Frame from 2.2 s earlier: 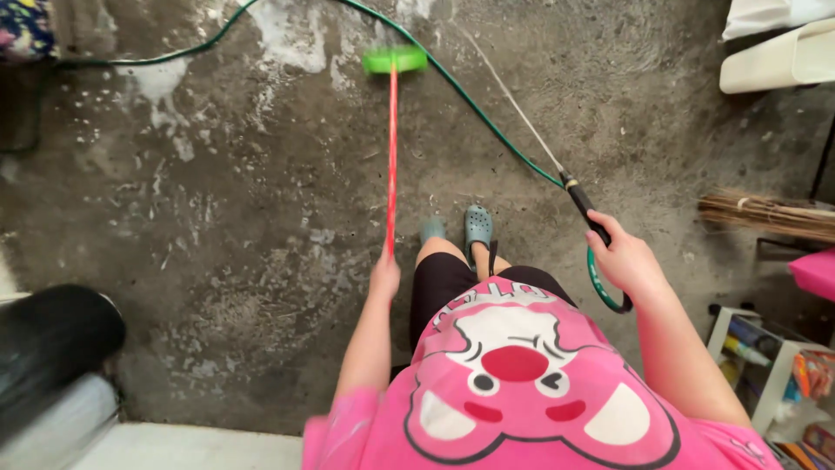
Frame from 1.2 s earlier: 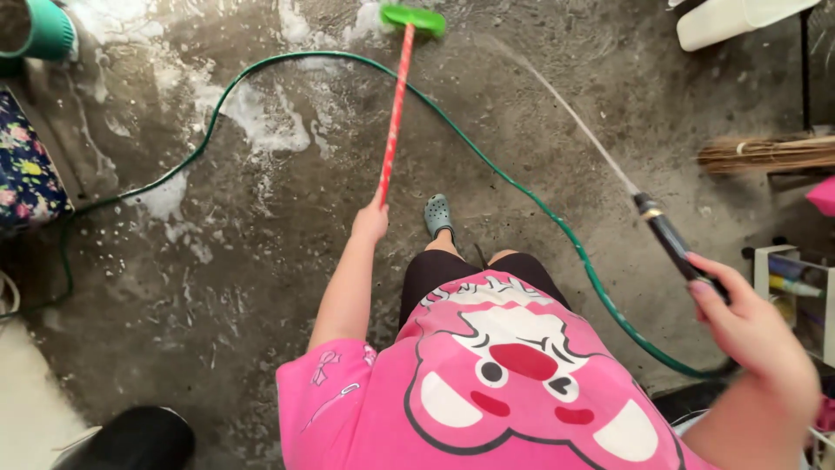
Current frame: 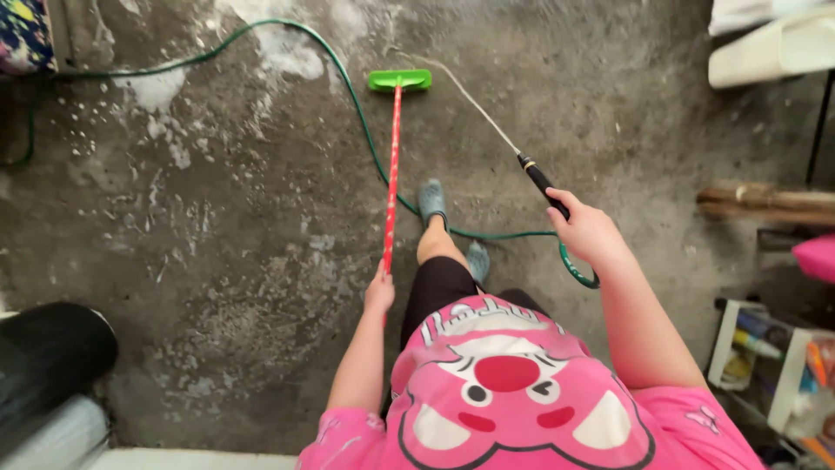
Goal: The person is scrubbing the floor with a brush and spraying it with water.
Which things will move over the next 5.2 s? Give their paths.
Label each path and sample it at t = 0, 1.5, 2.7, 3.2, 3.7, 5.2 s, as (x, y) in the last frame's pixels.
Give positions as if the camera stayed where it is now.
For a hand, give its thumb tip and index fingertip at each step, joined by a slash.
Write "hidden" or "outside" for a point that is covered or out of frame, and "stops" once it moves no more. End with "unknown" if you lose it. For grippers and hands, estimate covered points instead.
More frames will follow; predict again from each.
green scrub brush with red handle: (394, 170) (341, 50) outside outside outside outside
green hose with black spray nozzle: (544, 185) outside outside outside outside outside
left hand: (389, 275)/(382, 258) (343, 176)/(336, 165) (321, 9)/outside (367, 22)/(366, 15) outside (445, 94)/(438, 90)
right hand: (548, 214)/(551, 194) outside outside outside outside outside

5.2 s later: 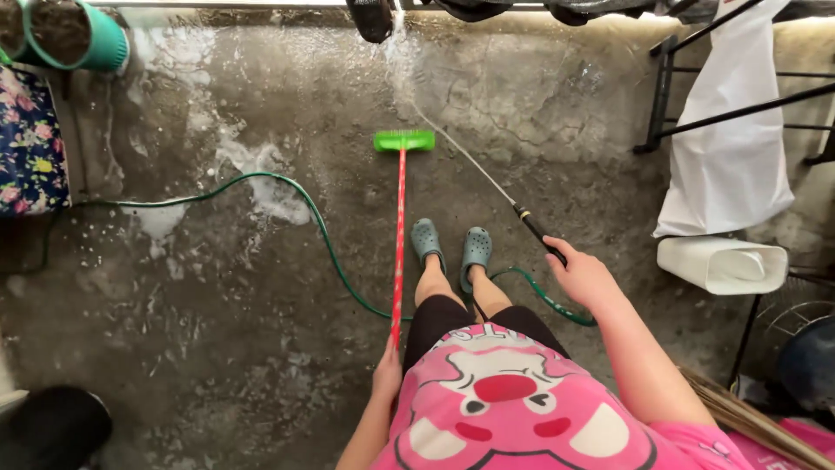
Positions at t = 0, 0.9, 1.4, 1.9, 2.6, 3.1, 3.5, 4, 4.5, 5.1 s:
green scrub brush with red handle: (399, 235) (360, 149) (370, 213) (426, 268) (486, 231) (338, 349) (283, 446) outside outside outside
green hose with black spray nozzle: (539, 232) (507, 202) (522, 223) (587, 293) (620, 356) (395, 400) (267, 469) outside outside outside
left hand: (394, 348)/(391, 333) (354, 239)/(349, 226) (353, 309)/(349, 291) (414, 354)/(407, 334) (464, 301)/(460, 282) (361, 449)/(348, 428) outside outside outside outside
right hand: (549, 257)/(548, 238) (509, 229)/(515, 211) (523, 248)/(530, 231) (587, 324)/(591, 303) (621, 386)/(627, 364) (416, 427)/(406, 398) outside/(273, 461) outside outside outside

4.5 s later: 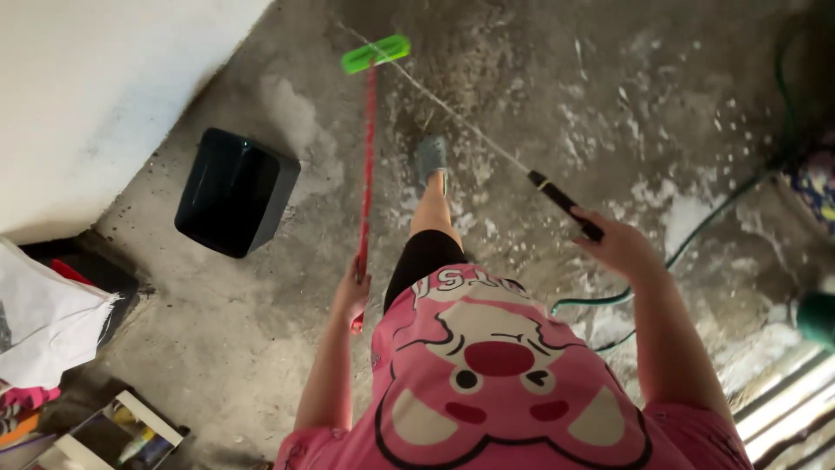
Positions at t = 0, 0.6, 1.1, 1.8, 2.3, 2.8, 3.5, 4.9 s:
green scrub brush with red handle: (367, 176) outside (412, 23) outside (422, 8) outside (485, 91) (539, 179)
green hose with black spray nozzle: (564, 204) (566, 9) outside outside outside outside outside (691, 67)
left hand: (368, 276)/(354, 256) (408, 15)/(406, 3) (365, 124)/(365, 116) outside (366, 73)/(372, 62) (467, 46)/(465, 33) (538, 203)/(518, 193) (612, 239)/(593, 233)
right hand: (575, 241)/(578, 210) (579, 40)/(582, 16) outside outside (683, 6)/outside outside outside (743, 57)/(703, 52)

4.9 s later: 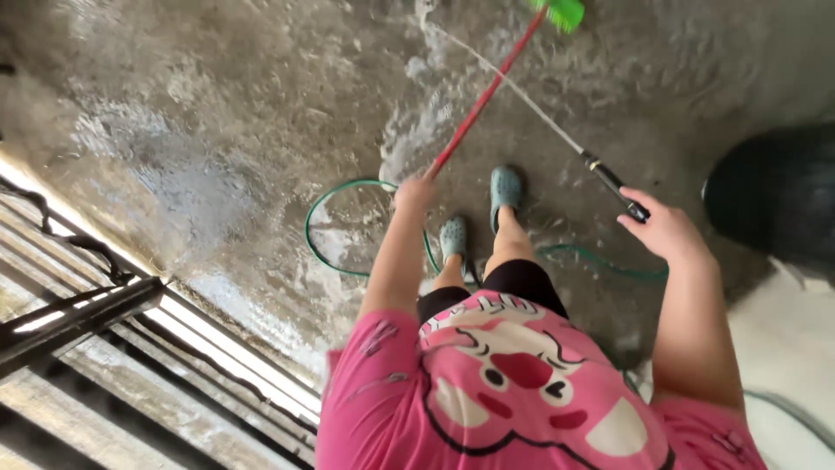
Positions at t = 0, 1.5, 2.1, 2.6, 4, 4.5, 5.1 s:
green scrub brush with red handle: (489, 91) outside outside outside (413, 126) (342, 256) (410, 297)
green hose with black spray nozzle: (613, 184) outside outside outside (705, 114) (499, 77) (421, 72)
left hand: (429, 180)/(433, 165) (472, 99)/(478, 73) outside outside (350, 226)/(357, 208) (385, 364)/(372, 353) (525, 332)/(506, 335)
right hand: (621, 222)/(627, 192) outside outside outside (728, 149)/(719, 116) (530, 90)/(507, 71) (448, 65)/(420, 63)

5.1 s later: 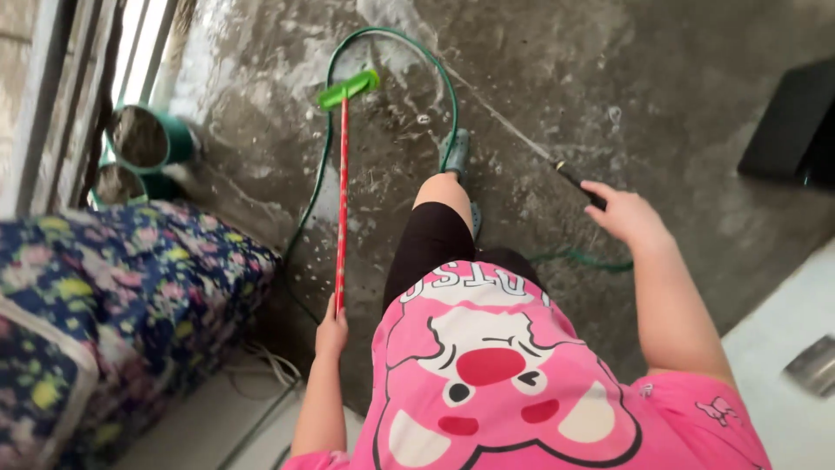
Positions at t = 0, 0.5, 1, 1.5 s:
green scrub brush with red handle: (343, 189) (362, 199) (345, 272) (384, 280)
green hose with black spray nozzle: (579, 185) (542, 170) (504, 228) (506, 270)
left hand: (344, 309)/(333, 292) (369, 291)/(360, 276) (350, 343)/(337, 324) (372, 365)/(373, 345)
right hand: (588, 211)/(587, 183) (553, 195)/(552, 166) (513, 250)/(512, 224) (515, 298)/(516, 270)

